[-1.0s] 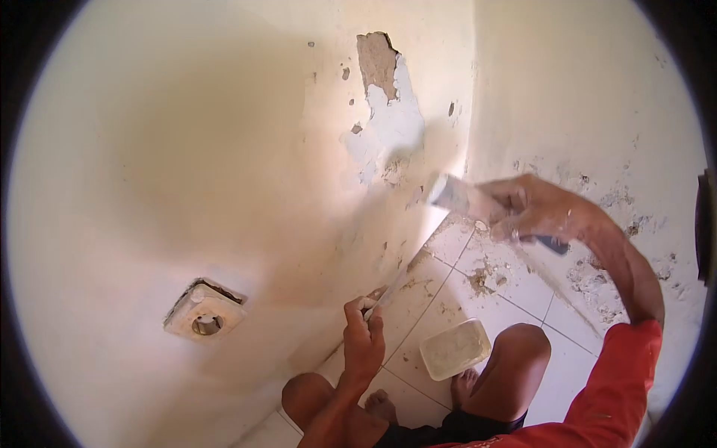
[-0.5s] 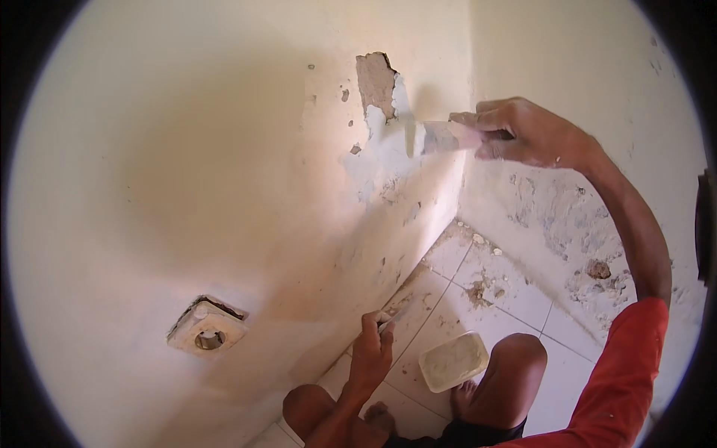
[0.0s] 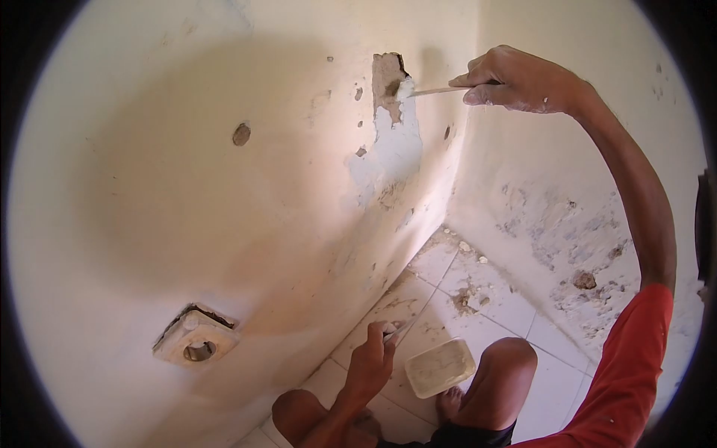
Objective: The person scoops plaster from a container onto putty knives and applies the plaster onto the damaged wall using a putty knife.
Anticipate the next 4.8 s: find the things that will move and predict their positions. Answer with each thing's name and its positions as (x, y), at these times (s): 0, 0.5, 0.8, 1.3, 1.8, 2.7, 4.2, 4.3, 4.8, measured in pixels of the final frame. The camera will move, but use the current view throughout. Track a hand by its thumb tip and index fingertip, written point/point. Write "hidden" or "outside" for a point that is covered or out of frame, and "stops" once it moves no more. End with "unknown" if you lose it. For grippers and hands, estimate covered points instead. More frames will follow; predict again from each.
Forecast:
wide plaster-smeared putty knife: (457, 87) (443, 77) (436, 65) (433, 59) (432, 58) (456, 60) (459, 114) (471, 114) (441, 79)
narrow metal putty knife: (398, 330) (398, 334) (398, 335) (401, 338) (403, 343) (401, 346) stops
left hand: (396, 338)/(386, 329) (396, 342)/(388, 331) (398, 343)/(389, 332) (399, 345)/(391, 335) (401, 351)/(394, 338) (398, 353)/(392, 341) (400, 356)/(394, 344) stops
right hand: (469, 98)/(463, 83) (461, 76)/(488, 89) (456, 60)/(481, 74) (452, 49)/(465, 56) (450, 50)/(468, 54) (470, 61)/(482, 71) (463, 118)/(463, 133) (471, 118)/(470, 134) (444, 83)/(446, 100)

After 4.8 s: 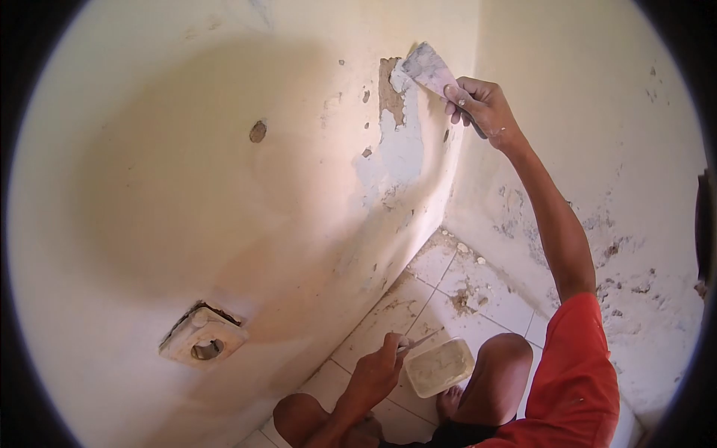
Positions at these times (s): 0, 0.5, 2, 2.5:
wide plaster-smeared putty knife: (443, 84) (440, 87) (437, 103) (431, 97)
right hand: (446, 88)/(447, 104) (448, 96)/(450, 112) (441, 109)/(441, 124) (439, 107)/(438, 124)

